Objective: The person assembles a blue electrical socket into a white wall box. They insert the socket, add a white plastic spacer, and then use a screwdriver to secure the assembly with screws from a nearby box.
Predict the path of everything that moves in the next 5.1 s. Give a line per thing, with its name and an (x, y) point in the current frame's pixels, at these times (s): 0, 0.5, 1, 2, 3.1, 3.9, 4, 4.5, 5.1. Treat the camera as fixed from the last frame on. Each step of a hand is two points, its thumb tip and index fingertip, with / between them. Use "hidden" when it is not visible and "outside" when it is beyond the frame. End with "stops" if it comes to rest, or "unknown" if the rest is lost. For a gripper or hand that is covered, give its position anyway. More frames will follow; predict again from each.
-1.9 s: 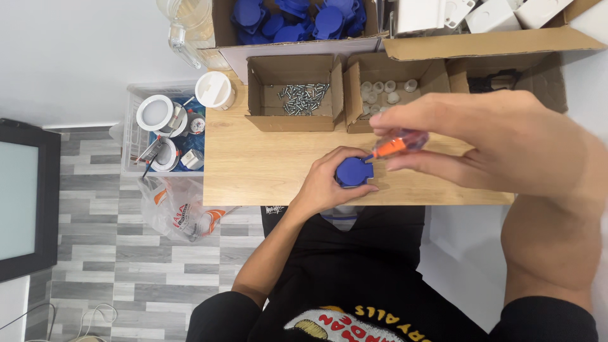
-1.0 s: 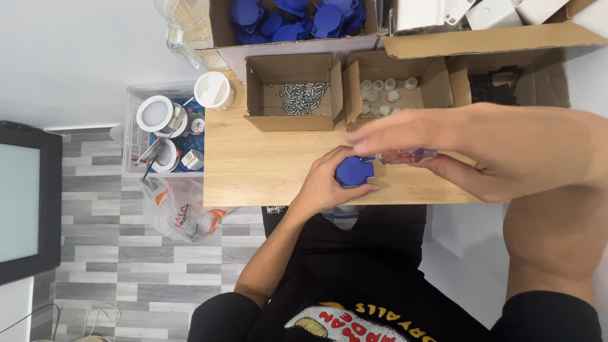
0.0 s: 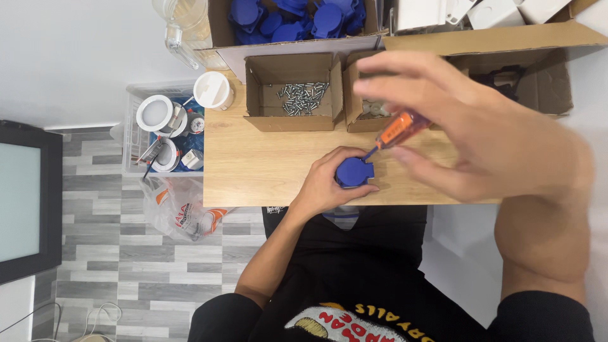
orange-handled screwdriver: (392, 132) (391, 135) (389, 139) (393, 134) (321, 80) (316, 79) (314, 82) (364, 87) (434, 152)
small silver screw: hidden hidden hidden hidden hidden hidden hidden (276, 83) (308, 131)
left hand: (377, 189)/(367, 156) (378, 189)/(368, 157) (377, 190)/(365, 158) (379, 189)/(366, 156) (378, 192)/(355, 157) (377, 189)/(360, 147) (376, 191)/(359, 148) (337, 171)/(320, 138) (321, 143)/(316, 119)
right hand: (403, 144)/(361, 89) (376, 139)/(378, 111) (357, 154)/(373, 99) (364, 145)/(395, 114) (332, 91)/(352, 74) (323, 87)/(341, 76) (317, 89)/(333, 78) (379, 94)/(413, 82) (474, 175)/(525, 159)

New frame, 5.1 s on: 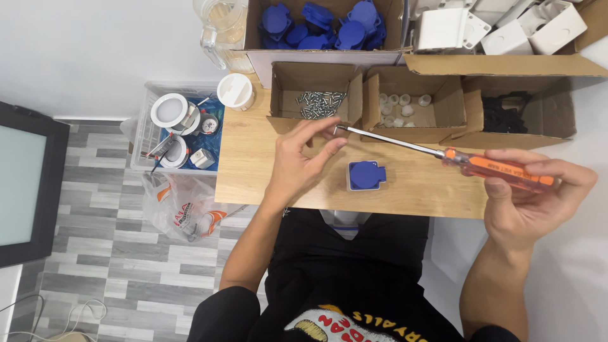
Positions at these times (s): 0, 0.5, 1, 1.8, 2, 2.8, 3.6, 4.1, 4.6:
orange-handled screwdriver: (454, 158) (450, 168) (454, 176) (509, 174) (501, 160) (427, 146) (419, 148) stops
blue socket in white wall box: (365, 176) (365, 176) (365, 176) (367, 177) (366, 178) (362, 187) stops
small silver screw: (335, 129) (336, 141) (340, 153) (397, 188) (396, 175) (376, 169) stops
left hand: (346, 143)/(342, 120) (343, 146)/(343, 138) (342, 158)/(343, 152) (356, 196)/(386, 165) (367, 191)/(383, 164) (387, 206)/(380, 171) stops
right hand: (492, 179)/(540, 168) (489, 188)/(535, 178) (494, 193)/(536, 185) (563, 173)/(547, 147) (525, 157)/(525, 135) (429, 155)/(464, 107) (386, 140)/(425, 104) (437, 165)/(416, 102) (399, 145)/(417, 110)

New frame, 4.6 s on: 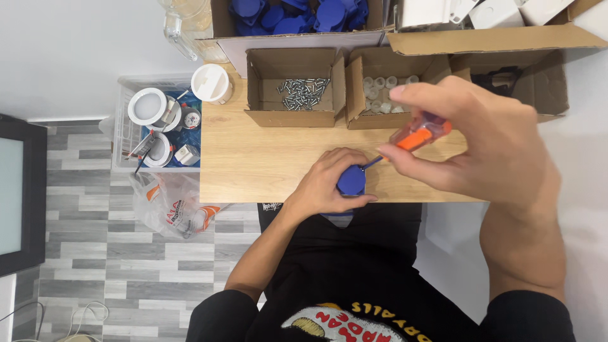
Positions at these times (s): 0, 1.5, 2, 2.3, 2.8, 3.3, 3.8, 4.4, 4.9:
orange-handled screwdriver: (407, 141) (396, 149) (396, 148) (396, 141) (394, 148) (396, 145) (390, 148) (398, 144) (401, 162)
right hand: (384, 138)/(400, 99) (377, 165)/(399, 99) (406, 165)/(388, 129) (369, 143)/(395, 106) (408, 165)/(384, 103) (378, 148)/(390, 106) (394, 156)/(379, 110) (366, 155)/(391, 115) (356, 142)/(399, 123)

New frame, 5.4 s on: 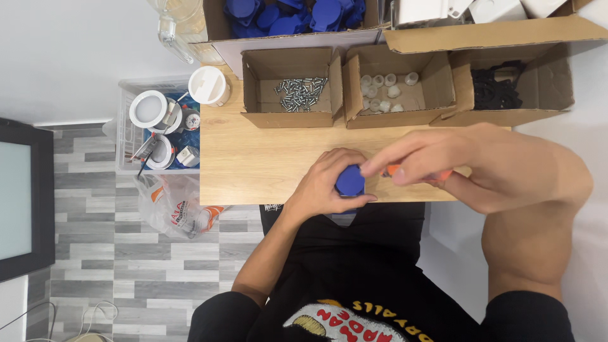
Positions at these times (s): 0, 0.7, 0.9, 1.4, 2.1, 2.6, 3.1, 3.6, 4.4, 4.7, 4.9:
orange-handled screwdriver: (394, 171) (384, 164) (383, 166) (397, 142) (433, 131) (320, 79) (309, 81) (360, 93) (427, 188) (425, 175) (428, 169)
blue socket in white wall box: (350, 181) (355, 184) (355, 185) (357, 172) (353, 170) (354, 166) (357, 165) (351, 165) (351, 171) stops
small silver screw: hidden hidden hidden hidden hidden hidden hidden (265, 89) (301, 163) (301, 158) (306, 153)
left hand: (376, 200)/(367, 166) (373, 185)/(361, 167) (377, 187)/(359, 167) (380, 175)/(362, 151) (376, 168)/(356, 144) (375, 170)/(350, 138) (375, 176)/(352, 142) (363, 182)/(345, 142) (315, 161)/(308, 144) (310, 156)/(310, 147) (312, 150)/(312, 143)
right hand: (434, 158)/(395, 179) (371, 172)/(388, 138) (370, 178)/(387, 141) (392, 154)/(415, 113) (451, 138)/(456, 108) (325, 89)/(334, 94) (309, 84)/(333, 80) (378, 97)/(417, 95) (459, 200)/(516, 199) (455, 187)/(509, 183) (457, 183)/(516, 179)

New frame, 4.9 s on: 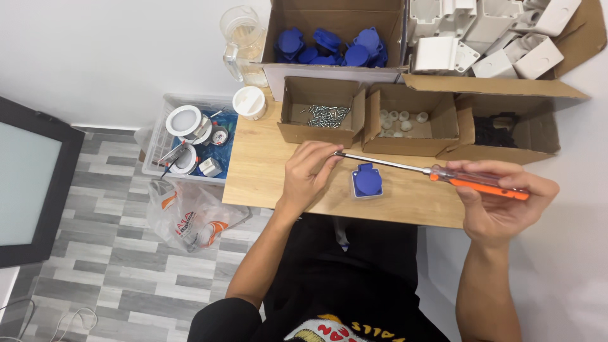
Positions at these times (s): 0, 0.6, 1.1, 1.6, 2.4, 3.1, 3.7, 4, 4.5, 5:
orange-handled screwdriver: (438, 174) (440, 177) (463, 180) (462, 160) (435, 142) stops
small silver screw: (335, 154) (339, 156) (364, 172) (388, 177) (386, 170) (387, 171) (385, 164) (384, 168) (384, 172) (385, 164)
left hand: (339, 155)/(340, 149) (345, 160)/(342, 152) (366, 176)/(367, 171) (357, 199)/(386, 175) (381, 206)/(383, 171) (386, 207)/(388, 176) stops
right hand: (462, 187)/(510, 184) (462, 191)/(506, 185) (484, 189)/(484, 156) (465, 166)/(523, 128) (437, 151)/(463, 107) (407, 137)/(451, 96) (443, 148)/(428, 101) (426, 156)/(444, 111) (408, 131)/(453, 103) (452, 147)/(442, 104)

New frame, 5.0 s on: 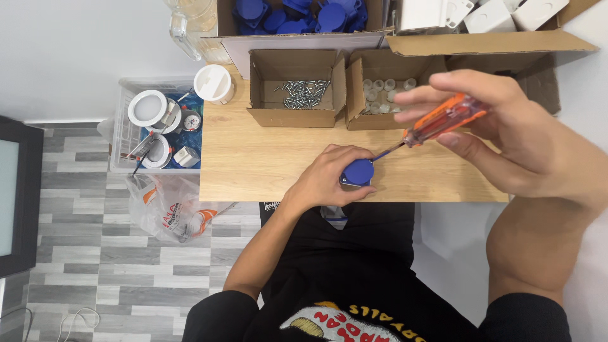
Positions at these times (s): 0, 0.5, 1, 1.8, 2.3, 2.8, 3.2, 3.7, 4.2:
orange-handled screwdriver: (426, 128) (424, 127) (421, 123) (421, 126) (418, 128) (419, 132) (420, 129) (413, 129) (413, 129)
right hand: (451, 133)/(439, 83) (400, 124)/(441, 77) (399, 122)/(431, 79) (394, 132)/(436, 82) (380, 131)/(429, 87) (422, 140)/(433, 93) (389, 127)/(439, 85) (401, 128)/(421, 85) (403, 147)/(430, 86)

